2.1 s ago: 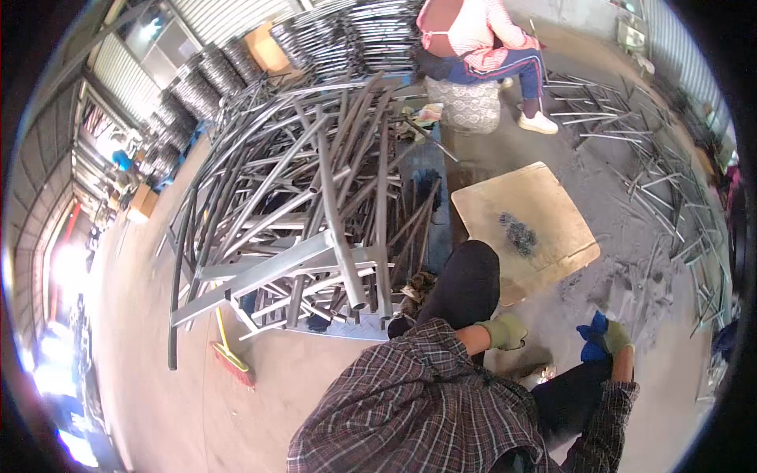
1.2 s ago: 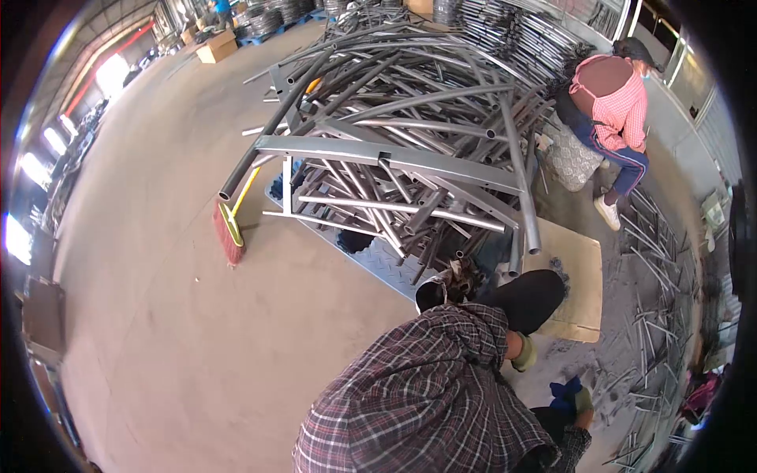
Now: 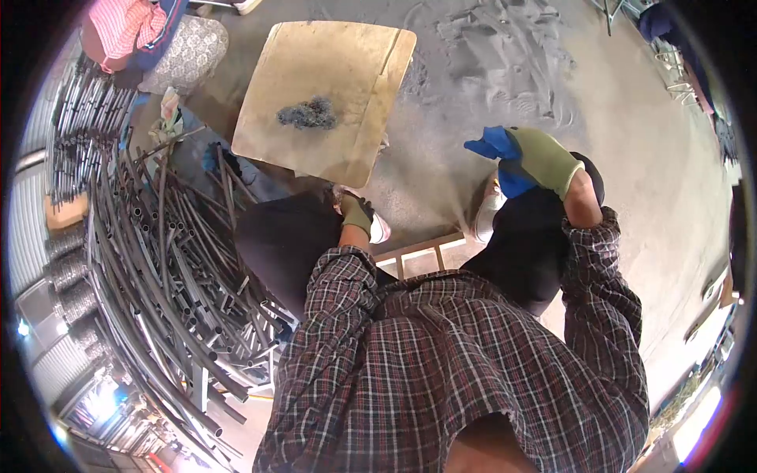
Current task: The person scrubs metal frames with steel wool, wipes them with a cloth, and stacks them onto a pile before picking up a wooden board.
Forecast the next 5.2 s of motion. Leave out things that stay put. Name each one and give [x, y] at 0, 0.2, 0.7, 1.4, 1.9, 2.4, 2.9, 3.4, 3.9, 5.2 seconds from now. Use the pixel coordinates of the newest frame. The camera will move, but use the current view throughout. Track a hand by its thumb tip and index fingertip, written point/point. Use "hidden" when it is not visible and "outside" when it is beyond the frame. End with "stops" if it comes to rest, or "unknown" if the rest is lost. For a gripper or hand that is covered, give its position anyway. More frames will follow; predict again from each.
square wooden board: [324, 98] [324, 98] [324, 98] [314, 88] outside [187, 39] [79, 133] [130, 378] outside outside
blue cloth: [502, 156] [496, 155] [487, 98] [411, 28] outside hidden hidden hidden [660, 451] hidden
clump of steel wool: [307, 115] [307, 115] [307, 115] [312, 118] [278, 28] [179, 98] [75, 243] [202, 467] outside outside
left hand: [365, 219]/[361, 206] [341, 184]/[351, 184] [331, 193]/[346, 189] [302, 180]/[310, 170] [211, 157]/[235, 155] [204, 288]/[216, 272] outside/[260, 460] outside outside outside
right hand: [508, 162]/[501, 142] [504, 162]/[498, 143] [486, 97]/[477, 85] [402, 13]/[404, 21] outside unknown

